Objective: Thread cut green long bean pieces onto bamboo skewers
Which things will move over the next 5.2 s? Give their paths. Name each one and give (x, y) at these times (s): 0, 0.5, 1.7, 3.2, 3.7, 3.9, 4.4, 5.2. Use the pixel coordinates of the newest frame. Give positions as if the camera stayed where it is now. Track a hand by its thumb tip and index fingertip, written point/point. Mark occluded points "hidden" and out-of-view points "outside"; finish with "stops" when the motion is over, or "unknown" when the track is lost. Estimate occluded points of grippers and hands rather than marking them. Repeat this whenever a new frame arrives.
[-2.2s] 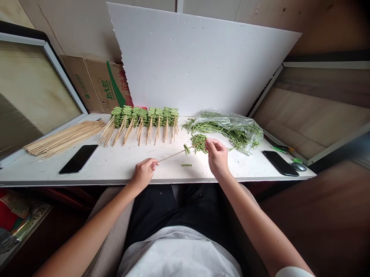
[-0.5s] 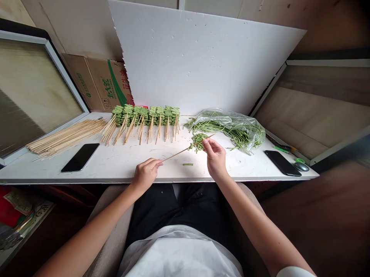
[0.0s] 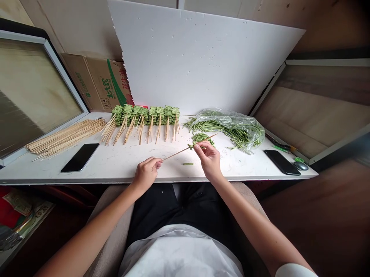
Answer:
bamboo skewer with bean pieces: (184, 150) (183, 151) (172, 142) (180, 149) stops
cut green bean piece: (194, 145) (192, 146) (182, 136) (189, 145) stops
cut green bean piece: (188, 164) (188, 164) (188, 164) (209, 138) (208, 138) (208, 137) (207, 138) (202, 140)
left hand: (151, 167)/(163, 164) (150, 168)/(161, 164) (150, 158)/(155, 159) (147, 163)/(157, 160) stops
right hand: (195, 146)/(195, 147) (193, 148)/(194, 149) (186, 162)/(186, 159) (212, 137)/(206, 138) (211, 137)/(208, 138) (211, 137)/(207, 138) (209, 138)/(206, 138) (205, 140)/(202, 139)

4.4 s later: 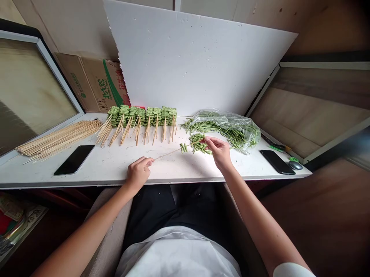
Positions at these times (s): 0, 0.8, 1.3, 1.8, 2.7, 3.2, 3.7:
cut green bean piece: (204, 138) (199, 141) (201, 138) (202, 138) (188, 148) stops
right hand: (205, 139)/(203, 139) (202, 141)/(199, 140) (203, 139)/(200, 139) (206, 138)/(201, 138) (189, 151)/(189, 153) (188, 151)/(188, 148) (187, 150)/(187, 151)

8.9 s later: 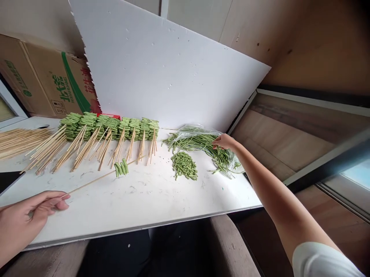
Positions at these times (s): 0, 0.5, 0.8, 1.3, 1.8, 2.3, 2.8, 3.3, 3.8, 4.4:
long green bean: (213, 142) (224, 134) (228, 135) (175, 160) (134, 187) (103, 190) (107, 193) (89, 222) (80, 216) (83, 205)
right hand: (212, 143)/(215, 148) (238, 139)/(234, 142) (252, 143)/(247, 147) (208, 166)/(204, 167) (140, 199)/(139, 193) (152, 200)/(151, 187) (151, 200)/(155, 190) (149, 196)/(153, 195) (148, 202)/(151, 198) (148, 202)/(153, 198)

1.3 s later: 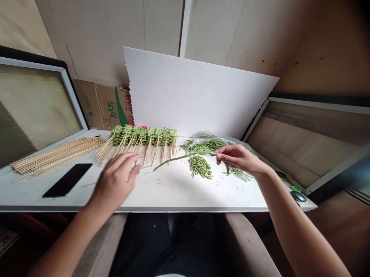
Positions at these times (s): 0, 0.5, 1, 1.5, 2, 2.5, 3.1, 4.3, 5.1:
long green bean: (194, 155) (168, 168) (153, 166) (150, 174) (138, 192) (136, 186) (137, 180) (140, 186) (133, 184)
left hand: (138, 166)/(143, 156) (174, 170)/(176, 168) (148, 165)/(160, 164) (149, 174)/(155, 174) (173, 180)/(176, 178) (173, 183)/(174, 182) (175, 185)/(175, 183) (178, 190)/(177, 191) (167, 180)/(172, 180)
right hand: (218, 157)/(215, 161) (174, 172)/(171, 173) (181, 174)/(179, 168) (178, 180)/(179, 176) (176, 179)/(178, 181) (175, 183)/(176, 182) (175, 182)/(177, 183) (178, 196)/(177, 188) (203, 158)/(203, 159)

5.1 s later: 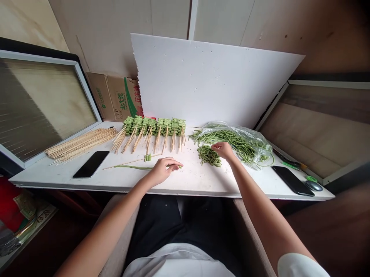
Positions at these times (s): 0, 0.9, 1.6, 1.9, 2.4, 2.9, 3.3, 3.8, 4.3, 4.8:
long green bean: (148, 168) (155, 170) (159, 172) (158, 173) (157, 170) (161, 172) (164, 171) (164, 171) (159, 171) (161, 172)
left hand: (178, 166)/(183, 167) (185, 168)/(186, 161) (187, 173)/(188, 176) (185, 173)/(188, 177) (183, 168)/(189, 167) (184, 172)/(187, 165) (186, 172)/(188, 171) (182, 174)/(187, 178) (183, 169)/(187, 169) (185, 173)/(188, 164)
right hand: (213, 148)/(212, 148) (189, 169)/(186, 167) (188, 172)/(189, 174) (187, 175)/(188, 175) (191, 171)/(193, 170) (192, 168)/(190, 169) (190, 173)/(189, 172) (190, 176)/(187, 180) (197, 165)/(197, 168) (189, 172)/(187, 170)

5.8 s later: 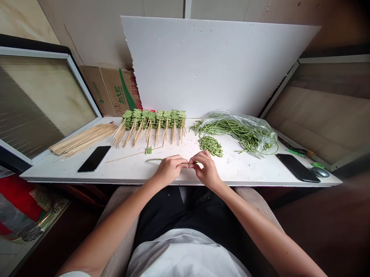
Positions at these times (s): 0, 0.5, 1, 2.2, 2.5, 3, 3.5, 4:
long green bean: (166, 161) (162, 159) (162, 160) (168, 161) (167, 160) (164, 160) (167, 162) (175, 159)
left hand: (185, 164)/(189, 166) (180, 160)/(185, 162) (181, 159)/(187, 159) (185, 163)/(188, 166) (182, 162)/(186, 167) (180, 159)/(185, 159) (183, 162)/(187, 158) (182, 161)/(184, 159)
right hand: (192, 162)/(189, 165) (192, 161)/(192, 163) (200, 152)/(199, 157) (191, 162)/(189, 165) (189, 164)/(188, 169) (199, 154)/(200, 155) (202, 150)/(198, 157) (190, 160)/(190, 160)

